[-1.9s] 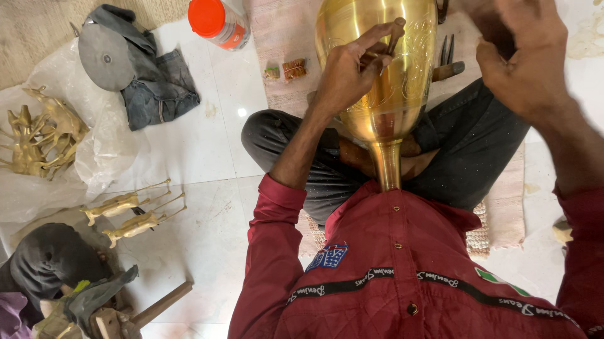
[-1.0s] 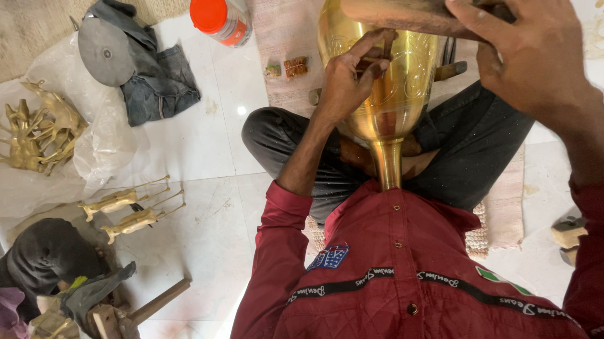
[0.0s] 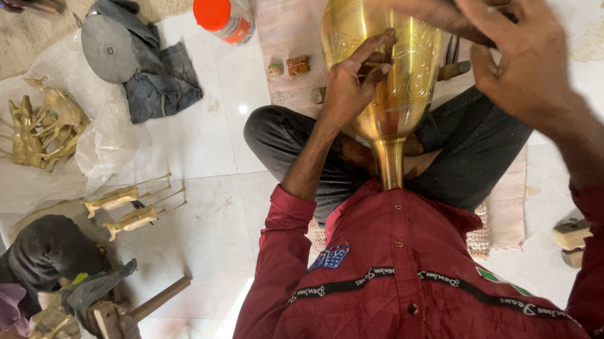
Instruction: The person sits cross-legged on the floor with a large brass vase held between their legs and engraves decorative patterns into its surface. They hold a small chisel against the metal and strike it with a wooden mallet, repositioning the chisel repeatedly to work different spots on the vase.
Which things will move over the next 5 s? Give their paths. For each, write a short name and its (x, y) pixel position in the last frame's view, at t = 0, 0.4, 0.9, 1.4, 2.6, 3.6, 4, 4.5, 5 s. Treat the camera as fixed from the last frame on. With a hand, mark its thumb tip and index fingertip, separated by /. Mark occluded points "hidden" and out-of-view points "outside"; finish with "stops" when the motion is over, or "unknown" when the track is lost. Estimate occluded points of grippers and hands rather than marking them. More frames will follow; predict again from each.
small metal chisel: (388, 47) (387, 54) (388, 53) (386, 55) (385, 65) (387, 68) (388, 72) (395, 79) (397, 76)
wooden mallet stick: (439, 15) (430, 16) (441, 21) (448, 21) (416, 34) (463, 40) (458, 42) (474, 55) (449, 80)
left hand: (385, 69)/(385, 36) (385, 75)/(387, 44) (383, 77)/(383, 44) (384, 75)/(387, 41) (383, 80)/(384, 47) (383, 85)/(383, 49) (383, 89)/(387, 57) (386, 92)/(400, 62) (384, 89)/(402, 59)
right hand: (482, 41)/(461, 6) (481, 48)/(464, 7) (486, 51)/(450, 18) (481, 50)/(464, 19) (483, 61)/(457, 31) (478, 76)/(488, 23) (476, 84)/(493, 36) (480, 105)/(508, 62) (464, 128)/(474, 87)

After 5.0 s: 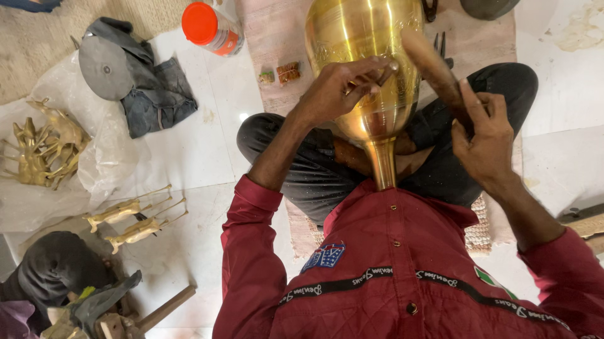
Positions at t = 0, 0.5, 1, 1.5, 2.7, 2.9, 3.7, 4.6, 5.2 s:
small metal chisel: (385, 76) (393, 94) (342, 53) (292, 9) (321, 25) (340, 15) (297, 1) (407, 38) outside
wooden mallet stick: (438, 77) (461, 92) (449, 88) (456, 77) (434, 89) (428, 92) (436, 87) (423, 107) (423, 92)
left hand: (374, 90)/(389, 60) (379, 104)/(402, 81) (341, 53)/(350, 52) (292, 7)/(305, 12) (329, 42)/(329, 30) (341, 35)/(342, 20) (298, 2)/(303, 18) (392, 51)/(409, 33) outside
right hand: (456, 123)/(462, 82) (462, 127)/(486, 101) (457, 133)/(475, 99) (418, 103)/(417, 102) (429, 136)/(450, 98) (425, 139)/(442, 103) (403, 121)/(410, 113) (422, 148)/(439, 115) (399, 123)/(405, 113)

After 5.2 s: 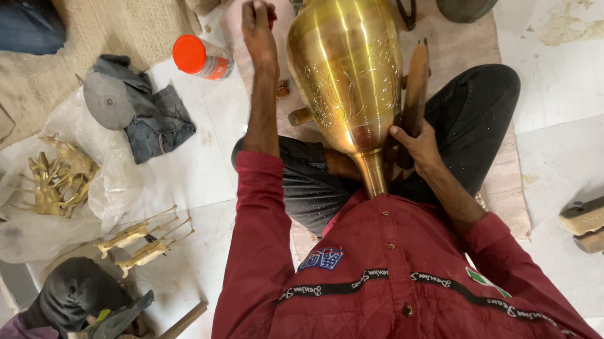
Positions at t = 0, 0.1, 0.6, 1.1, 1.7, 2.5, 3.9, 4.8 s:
small metal chisel: (255, 8) (276, 15) (271, 28) (331, 43) (345, 34) (329, 49) (328, 71) (337, 60)
wooden mallet stick: (414, 96) (416, 91) (418, 94) (430, 72) (421, 80) (417, 58) (341, 35) (350, 27)
left hand: outside (272, 7)/(282, 17) (278, 23)/(284, 26) (342, 62)/(337, 41) (352, 55)/(348, 25) (343, 65)/(324, 37) (344, 76)/(318, 64) (349, 69)/(329, 49)
right hand: (392, 128)/(399, 118) (389, 128)/(396, 117) (392, 134)/(406, 117) (438, 116)/(452, 75) (446, 116)/(450, 78) (460, 82)/(453, 55) (410, 28)/(362, 14) (430, 19)/(380, 1)

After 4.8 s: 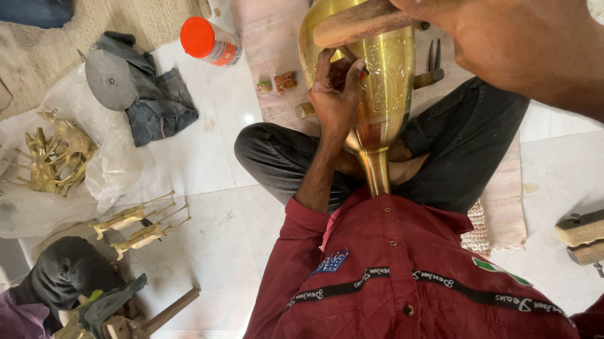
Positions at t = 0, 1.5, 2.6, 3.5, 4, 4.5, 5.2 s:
small metal chisel: (347, 55) (365, 46) (373, 47) (386, 48) (394, 53) (400, 59) (376, 35)
wooden mallet stick: (366, 21) (403, 16) (424, 18) (446, 29) (500, 49) (488, 67) (434, 80)
left hand: (359, 65)/(341, 43) (368, 63)/(360, 32) (373, 63)/(371, 28) (380, 66)/(384, 30) (382, 69)/(398, 35) (385, 76)/(406, 44) (372, 54)/(380, 17)
right hand: (449, 19)/outside (491, 22)/(462, 10) (501, 41)/(475, 14) (499, 60)/(491, 25) (496, 74)/(517, 24) (489, 100)/(500, 66) (450, 120)/(456, 83)

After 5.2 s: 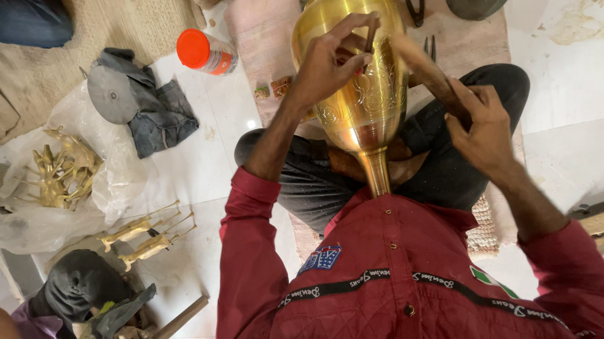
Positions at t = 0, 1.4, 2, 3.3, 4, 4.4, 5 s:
small metal chisel: (370, 36) (362, 41) (392, 48) (404, 65) (362, 39) (340, 52) (341, 52)
wooden mallet stick: (430, 77) (415, 11) (497, 47) (467, 76) (470, 6) (371, 19) (356, 17)
left hand: (366, 55)/(373, 18) (361, 56)/(362, 26) (376, 58)/(403, 32) (381, 71)/(407, 57) (361, 58)/(359, 30) (351, 66)/(338, 47) (352, 64)/(333, 44)
right hand: (449, 116)/(453, 78) (484, 30)/(471, 9) (483, 87)/(510, 38) (469, 110)/(491, 82) (470, 17)/(467, 9) (464, 18)/(424, 1) (439, 23)/(439, 13)

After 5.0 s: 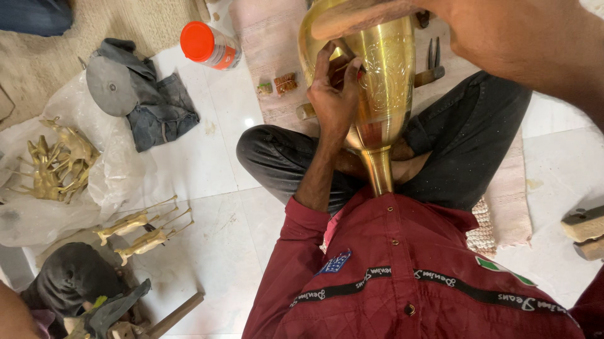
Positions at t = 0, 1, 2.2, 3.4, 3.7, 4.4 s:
small metal chisel: (345, 51) (357, 42) (390, 44) (356, 58) (359, 59) (377, 51)
wooden mallet stick: (363, 15) (469, 11) (450, 27) (368, 11) (385, 25) (466, 23)
left hand: (356, 63)/(338, 42) (362, 63)/(351, 32) (375, 61)/(392, 31) (362, 73)/(350, 48) (364, 75)/(351, 51) (371, 72)/(374, 40)
right hand: (446, 24)/(446, 14) (489, 20)/(476, 9) (503, 58)/(490, 26) (461, 22)/(422, 6) (476, 35)/(439, 8) (509, 43)/(478, 13)

